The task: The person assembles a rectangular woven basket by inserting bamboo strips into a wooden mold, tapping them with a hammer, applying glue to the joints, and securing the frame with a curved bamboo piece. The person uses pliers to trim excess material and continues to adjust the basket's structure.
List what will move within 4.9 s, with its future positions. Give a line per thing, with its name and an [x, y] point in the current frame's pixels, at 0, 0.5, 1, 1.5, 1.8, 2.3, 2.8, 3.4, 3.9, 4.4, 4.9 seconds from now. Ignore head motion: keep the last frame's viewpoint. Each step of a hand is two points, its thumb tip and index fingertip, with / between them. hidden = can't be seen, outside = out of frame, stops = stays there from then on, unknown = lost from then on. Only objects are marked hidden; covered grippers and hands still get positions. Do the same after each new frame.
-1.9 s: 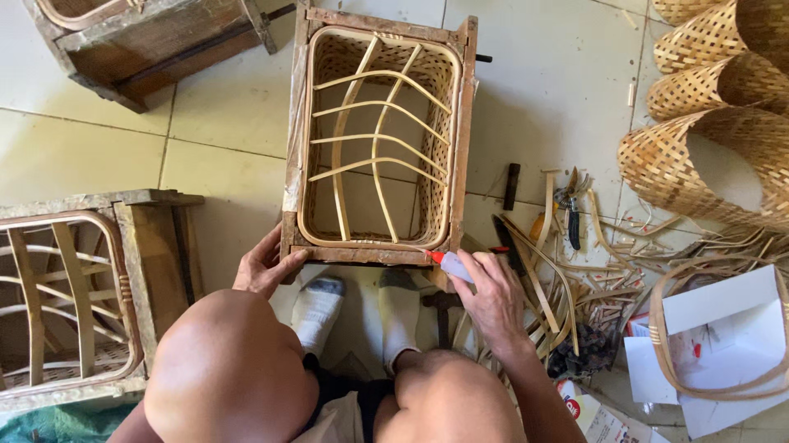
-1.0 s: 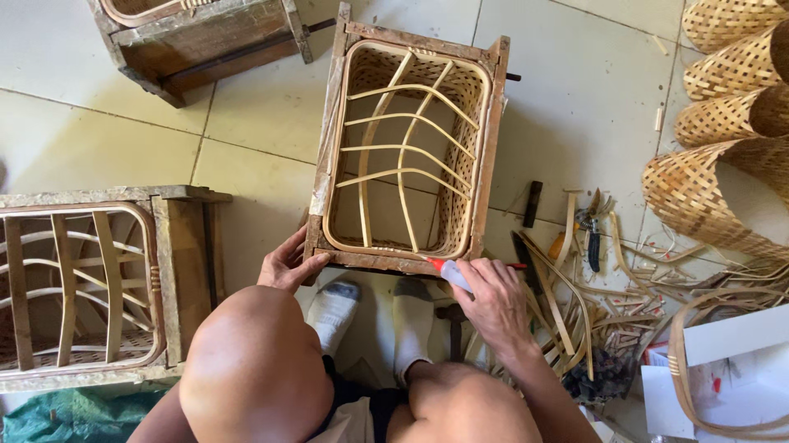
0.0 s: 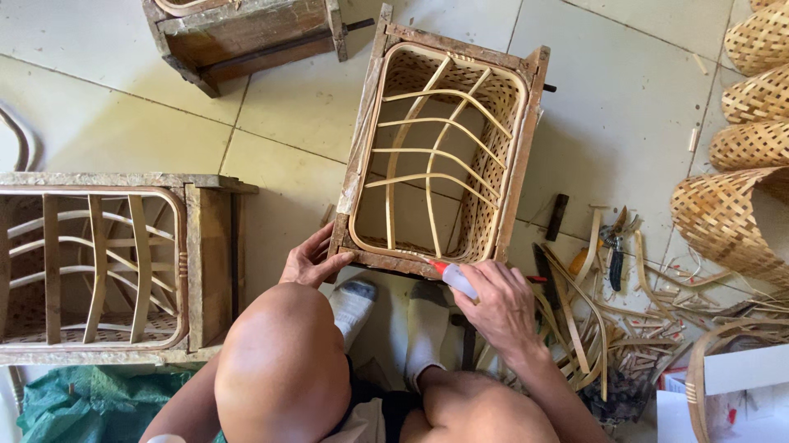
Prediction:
small white glue bottle with red cap: [455, 278] [436, 271] [409, 266] [418, 229] [384, 195] [368, 192] [383, 155] [383, 138] [385, 116] [404, 73] [397, 74]
right hand: [455, 289]/[462, 266] [437, 278]/[442, 257] [412, 274]/[416, 256] [427, 241]/[428, 222] [397, 190]/[381, 179] [379, 183]/[365, 176] [394, 144]/[382, 138] [389, 126]/[384, 122] [398, 105]/[384, 98] [418, 58]/[407, 55] [408, 62]/[397, 57]

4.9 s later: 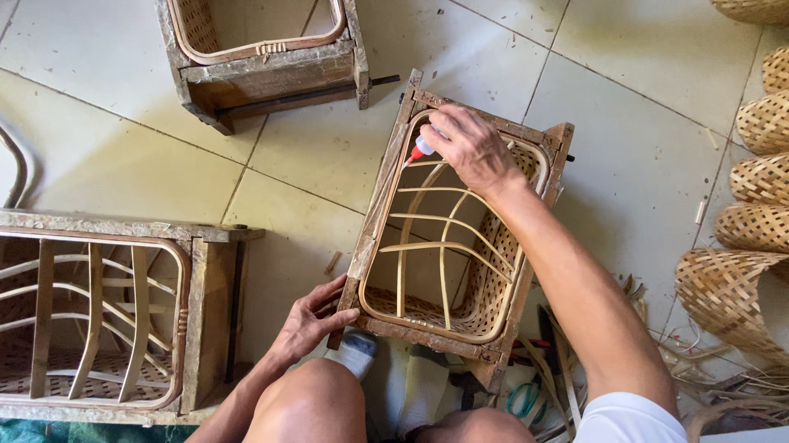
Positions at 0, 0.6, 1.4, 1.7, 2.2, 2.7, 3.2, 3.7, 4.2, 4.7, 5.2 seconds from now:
small white glue bottle with red cap: [425, 145] [430, 110] [472, 126] [467, 123] [480, 122] [494, 132] [511, 138] [527, 141] [537, 151] [562, 157] [548, 224]
right hand: [437, 134]/[428, 129] [444, 94]/[437, 93] [478, 139]/[484, 121] [476, 135]/[478, 116] [488, 133]/[491, 115] [500, 144]/[505, 129] [516, 151]/[521, 137] [533, 153]/[538, 138] [544, 160]/[548, 149] [567, 169]/[573, 154] [552, 222]/[541, 228]

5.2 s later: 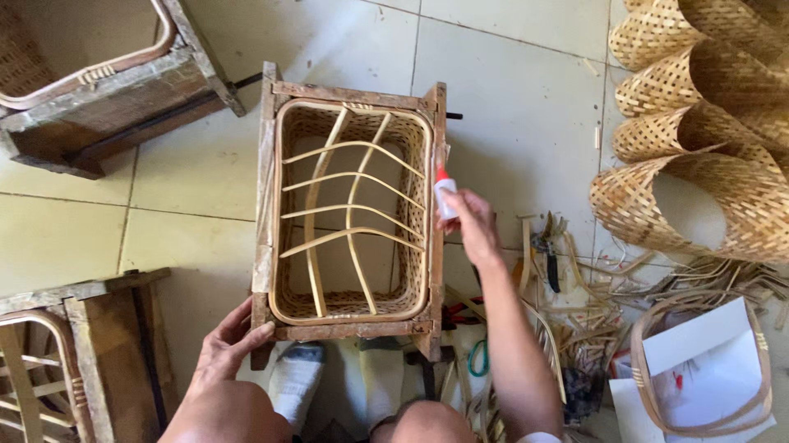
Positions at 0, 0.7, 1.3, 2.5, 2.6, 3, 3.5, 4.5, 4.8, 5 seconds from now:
small white glue bottle with red cap: [445, 194] [441, 226] [437, 258] [433, 313] [432, 318] [431, 348] [433, 333] [400, 337] [393, 345] [382, 345]
left hand: [268, 331]/[256, 299] [268, 328]/[253, 299] [267, 326]/[253, 293] [268, 329]/[259, 298] [267, 329]/[258, 298] [266, 327]/[258, 296] [282, 317]/[263, 290] [278, 321]/[260, 286] [276, 319]/[257, 288] [272, 317]/[257, 288]
right hand: [446, 192]/[442, 200] [445, 223]/[438, 229] [443, 255]/[436, 260] [436, 312]/[432, 315] [437, 318]/[432, 321] [425, 359]/[438, 334] [438, 343]/[441, 320] [406, 346]/[406, 325] [397, 353]/[397, 334] [388, 354]/[387, 335]

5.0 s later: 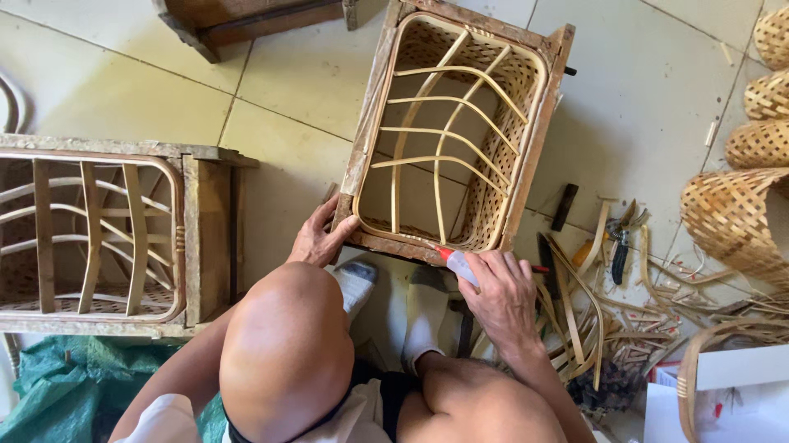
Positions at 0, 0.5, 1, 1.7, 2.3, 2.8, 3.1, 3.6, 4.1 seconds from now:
wooden mold with woven basket and thin bamboo braces: [451, 135] [451, 135] [452, 138] [456, 145] [455, 142] [455, 145] [453, 147] [452, 150] [444, 151]
small white glue bottle with red cap: [459, 265] [442, 258] [422, 251] [385, 163] [377, 148] [387, 118] [395, 91] [404, 68] [426, 8]
left hand: [355, 219]/[341, 193] [341, 212]/[339, 194] [339, 211]/[340, 193] [332, 210]/[337, 195] stops
right hand: [462, 275]/[467, 255] [449, 269]/[452, 248] [428, 260]/[431, 241] [398, 158]/[383, 145] [384, 140]/[376, 130] [400, 110]/[385, 100] [405, 76]/[397, 72] [419, 56]/[405, 50] outside

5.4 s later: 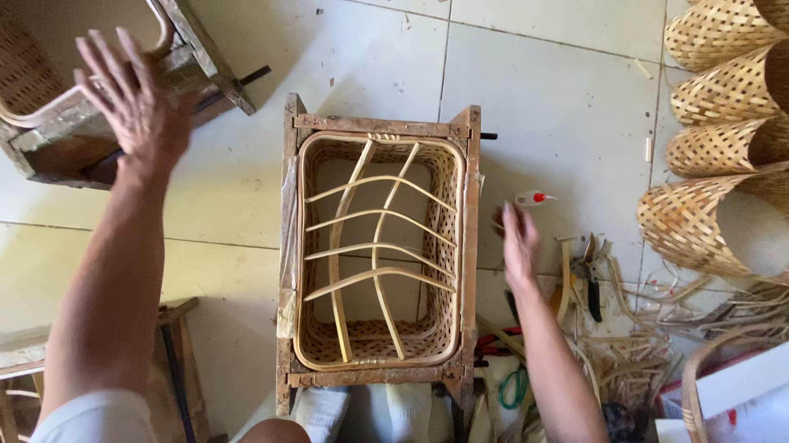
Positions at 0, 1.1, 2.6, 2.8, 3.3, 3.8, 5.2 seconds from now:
wooden mold with woven basket and thin bamboo braces: [380, 250] [424, 273] [378, 223] [360, 202] [386, 206] [382, 210] [366, 205]
knife with dark blade and long wooden handle: hidden hidden [540, 356] [540, 356] [539, 335] [620, 416] [514, 434]
left hand: [202, 97]/[120, 40] outside/[28, 176] [372, 355]/[367, 320] [385, 343]/[372, 308] [389, 357]/[371, 338] [402, 363]/[401, 322] [402, 357]/[412, 322]
right hand: [508, 209]/[504, 206] [746, 290]/[657, 223] [476, 396]/[477, 384] [520, 365]/[520, 356] [534, 331]/[542, 328] [602, 368]/[603, 363] [482, 377]/[470, 345]

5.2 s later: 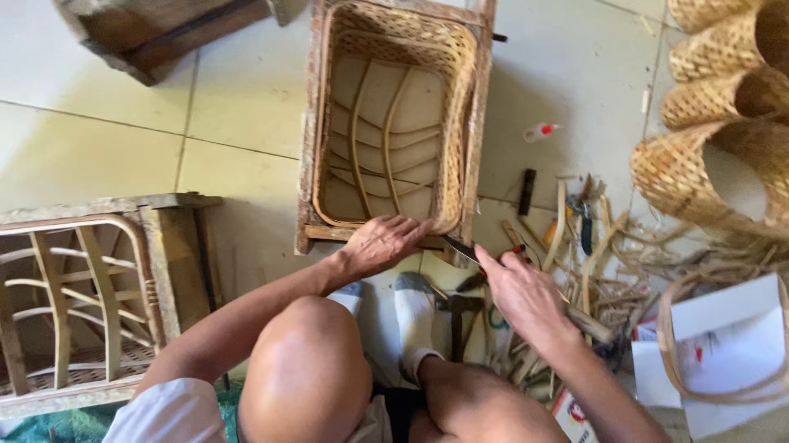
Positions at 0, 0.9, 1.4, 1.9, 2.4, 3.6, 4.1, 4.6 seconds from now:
wooden mold with woven basket and thin bamboo braces: [394, 123] [391, 114] [394, 111] [382, 112] [384, 112] [392, 127] [393, 122] [389, 119]
knife with dark blade and long wooden handle: [524, 283] [352, 264] [350, 250] [344, 67] [269, 33] outside [334, 65] [258, 53]
left hand: [418, 253]/[430, 219] [303, 202]/[297, 178] [319, 203]/[297, 173] [323, 194]/[301, 155] [324, 195]/[309, 156] [321, 199]/[297, 159] stops
right hand: [491, 273]/[481, 247] [342, 254]/[343, 232] [353, 263]/[342, 229] [346, 115]/[345, 109] [308, 95]/[313, 91] outside/[338, 13] [339, 113]/[342, 110] [319, 113]/[321, 101]

